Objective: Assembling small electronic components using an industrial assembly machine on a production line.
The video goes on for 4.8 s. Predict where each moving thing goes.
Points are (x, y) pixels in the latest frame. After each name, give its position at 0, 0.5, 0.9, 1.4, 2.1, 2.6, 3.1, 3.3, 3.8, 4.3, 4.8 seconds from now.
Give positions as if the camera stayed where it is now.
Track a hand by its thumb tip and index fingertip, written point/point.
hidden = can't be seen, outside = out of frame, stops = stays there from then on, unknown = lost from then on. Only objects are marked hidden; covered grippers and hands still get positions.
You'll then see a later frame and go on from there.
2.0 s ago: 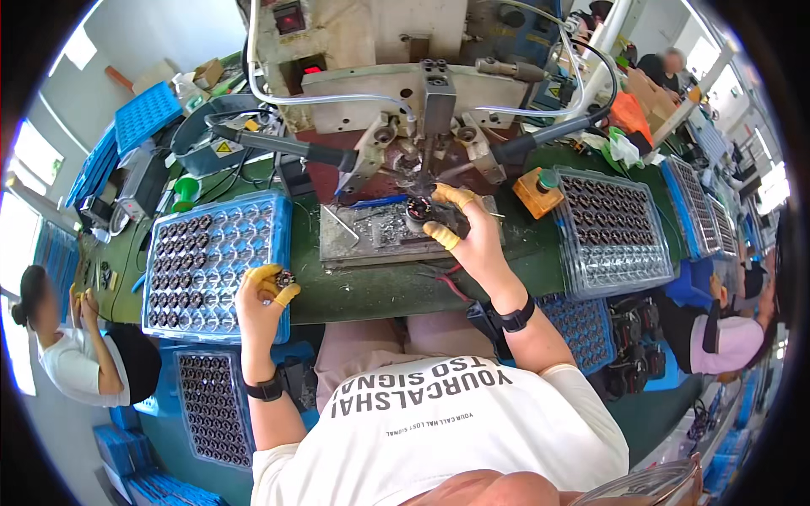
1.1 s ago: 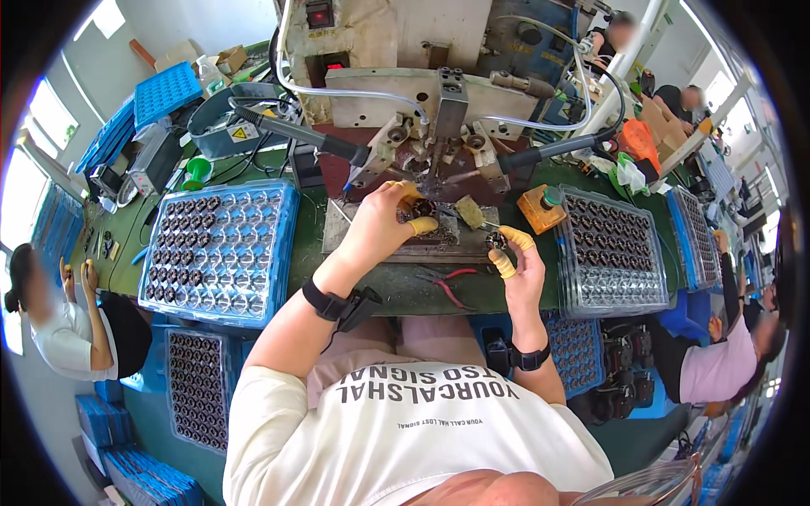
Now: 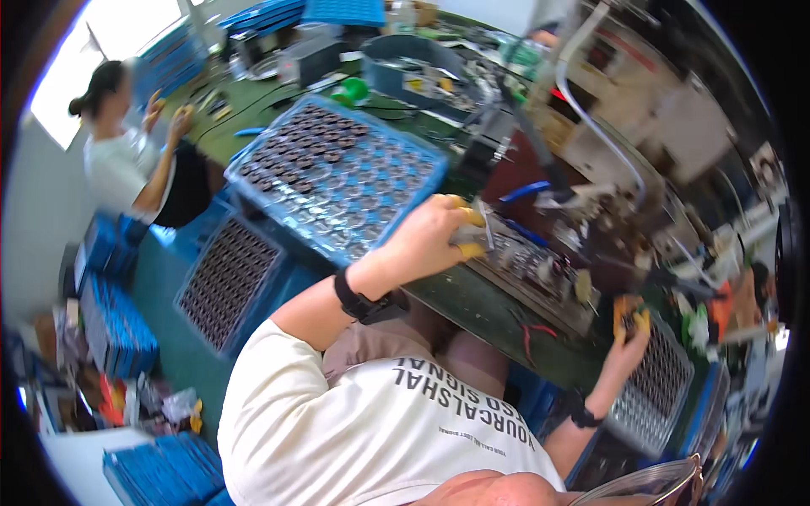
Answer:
round black component: (632, 318) (631, 335) (684, 404) (676, 381) hidden hidden hidden hidden hidden hidden hidden
round black component: (547, 268) (547, 268) (547, 268) (547, 268) (547, 268) (547, 268) (547, 268) (547, 268) (580, 277) (604, 330) (607, 346)
round black component: hidden (293, 188) (328, 181) (357, 199) (400, 213) (424, 224) (424, 229) (425, 228) (457, 226) (558, 260) (555, 263)
left hand: (475, 249)/(481, 218) (297, 194)/(293, 176) (324, 188)/(323, 166) (359, 205)/(359, 179) (397, 224)/(395, 201) (421, 240)/(419, 213) (421, 243)/(419, 217) (421, 243)/(419, 218) (449, 240)/(450, 212) (549, 275)/(550, 243) (544, 276)/(547, 247)
right hand: (625, 325)/(638, 315) (624, 334)/(637, 322) (679, 404)/(687, 403) (677, 386)/(678, 382) (631, 353)/(643, 339) (541, 345)/(558, 331) (547, 344)/(560, 331) (566, 338)/(581, 327) (566, 280)/(589, 269) (590, 337)/(607, 322) (597, 349)/(614, 339)

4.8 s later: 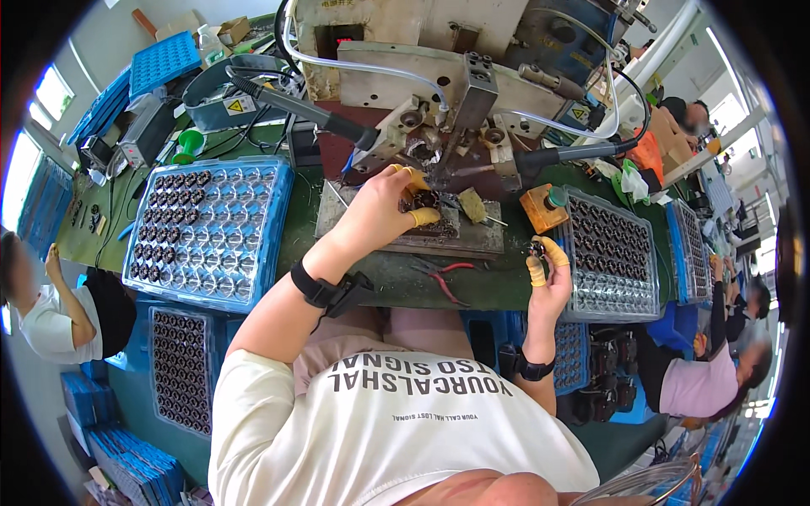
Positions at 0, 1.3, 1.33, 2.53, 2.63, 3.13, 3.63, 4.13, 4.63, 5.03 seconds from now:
round black component: (535, 250) (612, 233) (628, 242) hidden hidden hidden hidden hidden hidden hidden
round black component: (425, 201) hidden hidden (426, 204) (426, 204) (426, 204) (426, 204) (435, 199) (499, 237) (499, 250)
round black component: hidden (142, 259) (154, 246) (266, 237) (277, 239) (296, 246) (297, 249) (291, 238) (409, 199) (418, 200)
left hand: (428, 217)/(419, 188) (150, 259)/(145, 243) (153, 252)/(148, 237) (276, 249)/(266, 221) (285, 251)/(275, 222) (302, 258)/(290, 235) (304, 261)/(291, 240) (299, 251)/(288, 226) (423, 214)/(415, 183) (428, 214)/(420, 185)
right hand: (528, 257)/(542, 239) (604, 238)/(613, 224) (618, 244)/(628, 232) (601, 251)/(607, 242) (552, 257)/(561, 246) (484, 260)/(491, 242) (491, 254)/(504, 237) (416, 215)/(439, 187) (476, 246)/(494, 223) (483, 257)/(503, 238)

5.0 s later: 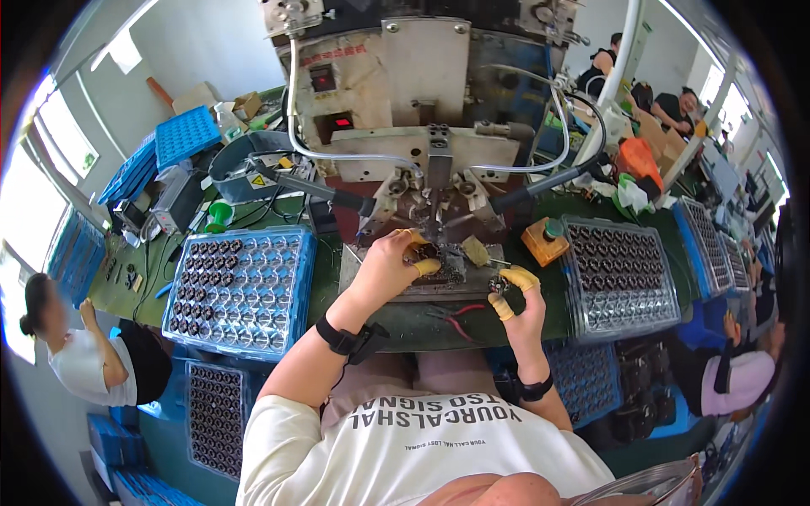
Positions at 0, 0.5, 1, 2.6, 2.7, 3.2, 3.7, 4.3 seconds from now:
round black component: (499, 286) (549, 242) (554, 241) (657, 269) hidden hidden hidden hidden
round black component: (427, 253) (432, 255) (437, 257) (437, 257) (437, 257) (437, 257) (437, 257) (455, 244)
round black component: hidden hidden (214, 309) (270, 295) (278, 293) (304, 306) (305, 307) (362, 269)
left hand: (434, 264)/(424, 239) (402, 285)/(378, 238) (217, 319)/(206, 304) (274, 299)/(265, 280) (288, 301)/(276, 281) (309, 316)/(296, 297) (310, 314)/(297, 297) (366, 284)/(354, 258)
right hand: (490, 295)/(506, 275) (548, 244)/(558, 229) (556, 246)/(565, 230) (652, 268)/(659, 254) (634, 265)/(643, 247) (489, 299)/(493, 281) (486, 301)/(489, 284) (446, 258)/(460, 231)

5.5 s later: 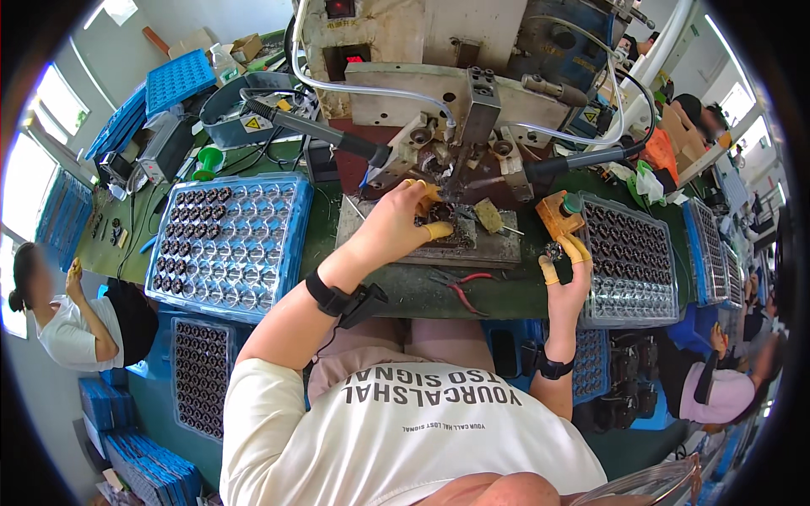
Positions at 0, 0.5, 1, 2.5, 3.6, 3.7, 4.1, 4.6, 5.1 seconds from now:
round black component: (554, 252) (554, 249) (499, 252) (597, 231) (666, 294) hidden hidden hidden hidden
round black component: hidden hidden hidden (225, 186) (243, 240) (261, 241) (289, 248) (308, 252) (308, 255)
left hand: (448, 232)/(437, 199) (449, 226)/(441, 199) (446, 225)/(444, 203) (230, 193)/(226, 187) (247, 248)/(239, 223) (266, 252)/(257, 226) (295, 258)/(284, 237) (312, 264)/(301, 242) (315, 267)/(302, 247)
right hand: (542, 258)/(561, 238) (544, 256)/(561, 236) (484, 266)/(501, 237) (585, 236)/(594, 217) (665, 297)/(671, 288) (665, 288)/(672, 278) (504, 277)/(510, 262) (496, 274)/(501, 255) (496, 274)/(497, 259)

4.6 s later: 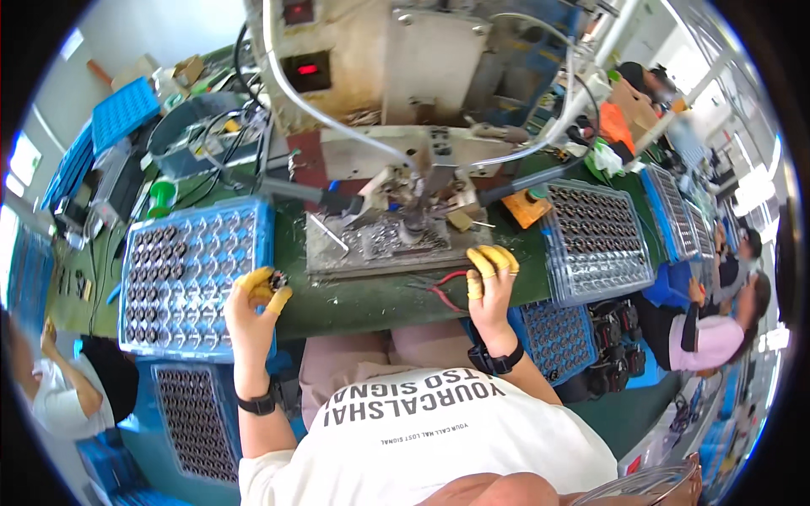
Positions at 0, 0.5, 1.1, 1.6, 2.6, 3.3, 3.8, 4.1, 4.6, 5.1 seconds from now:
round black component: (413, 228) (413, 228) (436, 218) (516, 252) (534, 227) (642, 274) (640, 269) hidden hidden hidden
round black component: (277, 281) (277, 285) (310, 260) (406, 218) hidden hidden hidden hidden (414, 229) (414, 229)
round black component: hidden hidden hidden hidden (174, 241) (190, 258) (228, 273) (246, 279) (274, 283) (279, 283)
left hand: (283, 293)/(268, 272) (287, 296)/(270, 277) (320, 274)/(305, 247) (417, 236)/(403, 205) (182, 250)/(172, 229) (195, 270)/(186, 243) (239, 287)/(225, 261) (257, 290)/(243, 268) (283, 296)/(266, 274) (285, 294)/(267, 274)
right hand: (470, 270)/(473, 251) (470, 271)/(469, 255) (427, 228)/(444, 201) (504, 258)/(520, 240) (523, 225)/(534, 209) (637, 279)/(643, 270) (636, 272)/(645, 266) (612, 247)/(626, 234) (486, 261)/(495, 241) (486, 260)/(488, 244)

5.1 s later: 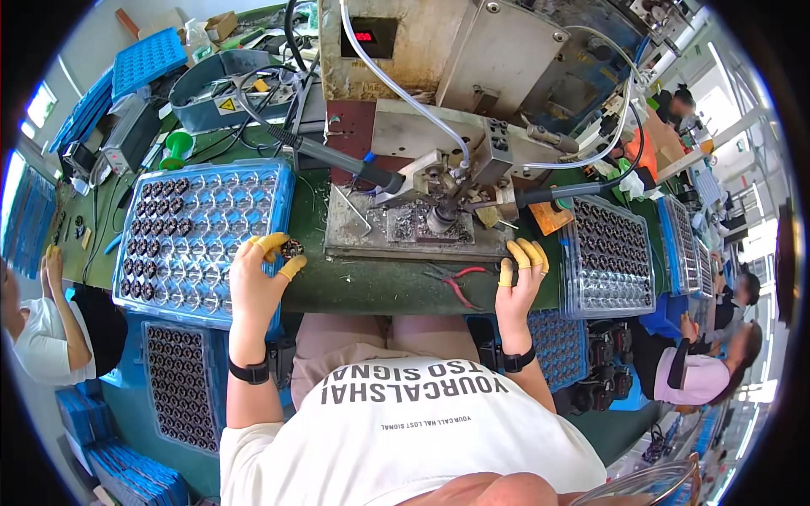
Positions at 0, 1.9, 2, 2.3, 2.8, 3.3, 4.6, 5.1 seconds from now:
round black component: (442, 216) (550, 206) (548, 204) (590, 226) (640, 284) (637, 281) hidden hidden
round black component: (291, 249) (439, 211) stops
round black component: hidden hidden hidden (171, 217) (191, 214) (229, 242) (295, 253) (293, 252)
left hand: (298, 262)/(282, 238) (304, 216)/(301, 195) (209, 219)/(205, 205) (180, 227)/(170, 225) (192, 223)/(184, 195) (237, 256)/(225, 228) (303, 266)/(290, 242) (301, 265)/(289, 242)
right hand: (505, 259)/(511, 244) (548, 210)/(556, 198) (548, 210)/(557, 198) (588, 232)/(597, 218) (639, 288)/(645, 280) (638, 286)/(643, 277) (491, 265)/(497, 247) (473, 242)/(486, 220)

